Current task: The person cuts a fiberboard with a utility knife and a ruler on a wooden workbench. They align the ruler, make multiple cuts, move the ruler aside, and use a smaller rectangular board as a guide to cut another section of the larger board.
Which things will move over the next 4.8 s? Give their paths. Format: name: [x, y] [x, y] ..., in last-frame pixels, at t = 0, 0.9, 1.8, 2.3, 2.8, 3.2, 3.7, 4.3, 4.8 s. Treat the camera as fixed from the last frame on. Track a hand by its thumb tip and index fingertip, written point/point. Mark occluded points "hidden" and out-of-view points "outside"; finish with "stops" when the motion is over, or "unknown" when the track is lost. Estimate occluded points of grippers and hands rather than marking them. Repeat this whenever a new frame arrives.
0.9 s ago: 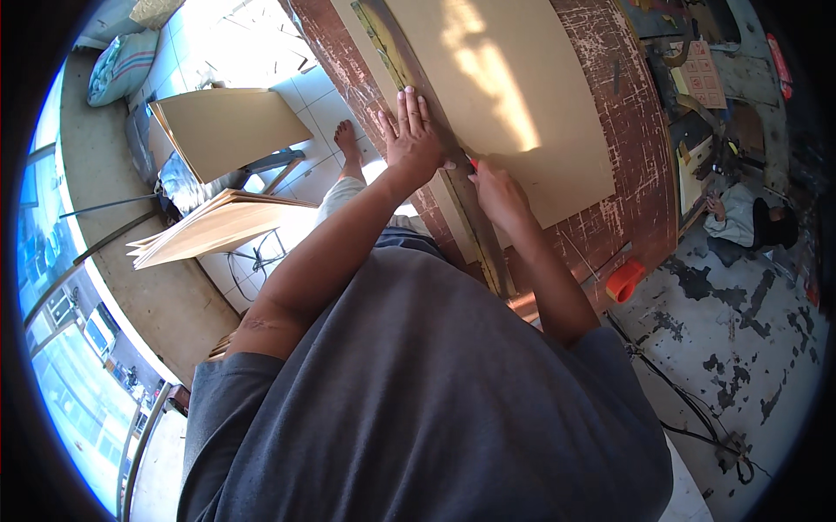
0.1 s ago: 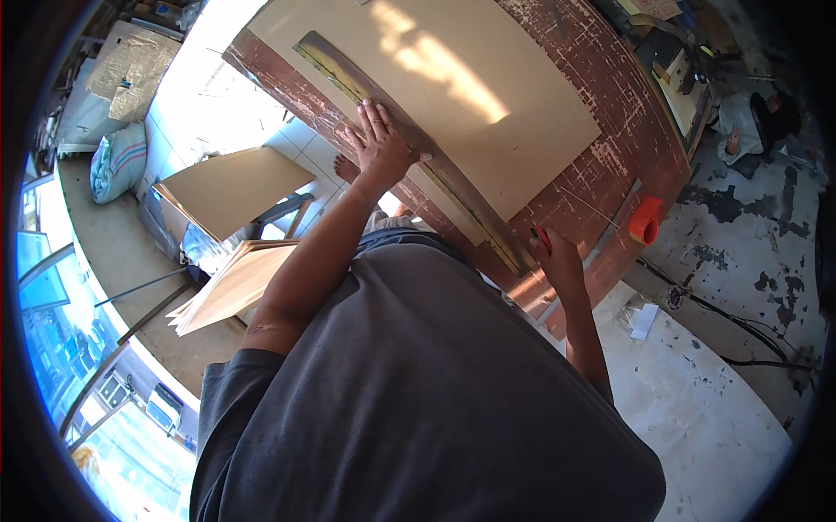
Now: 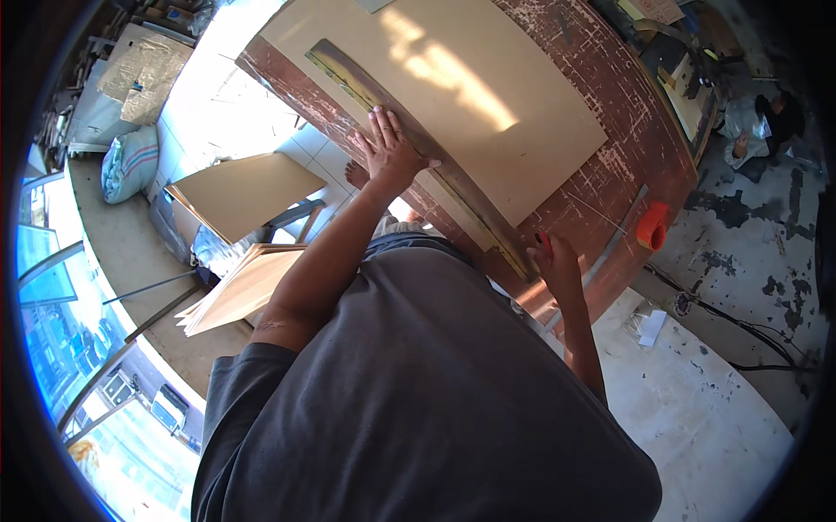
long metal ruler: [428, 153] [381, 114] [352, 83] [352, 84] [353, 85] [349, 84] [360, 100] [359, 95] [353, 81]
red utility knife: [543, 240] [485, 211] [467, 198] [472, 200] [480, 205] [468, 207] [455, 209] [455, 204] [463, 206]
left hand: [437, 162]/[387, 111] [385, 122]/[339, 72] [315, 42]/[290, 25] [308, 47]/[286, 31] stops
right hand: [531, 250]/[541, 236] [471, 221]/[490, 199] [448, 200]/[472, 178] [461, 200]/[472, 182] [458, 209]/[477, 189] [458, 208]/[471, 187] [459, 217]/[466, 182] stops

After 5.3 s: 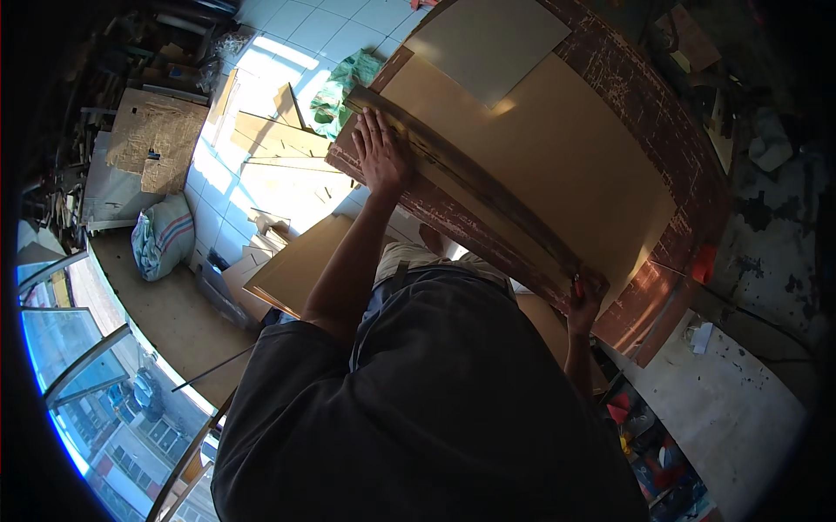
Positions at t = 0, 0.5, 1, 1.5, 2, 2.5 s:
long metal ruler: [470, 176] [468, 177] [473, 180] [486, 192] [490, 195] [475, 173]
red utility knife: [579, 288] [576, 289] [574, 284] [567, 281] [581, 268] [444, 111]
left hand: [404, 131]/[375, 109] [406, 131]/[377, 111] [403, 128]/[371, 106] [488, 205]/[436, 157] [497, 208]/[436, 155] [509, 209]/[451, 159]
right hand: [576, 285]/[583, 265] [571, 286]/[581, 267] [570, 284]/[582, 263] [563, 281]/[574, 261] [575, 269]/[581, 250] [450, 121]/[458, 117]

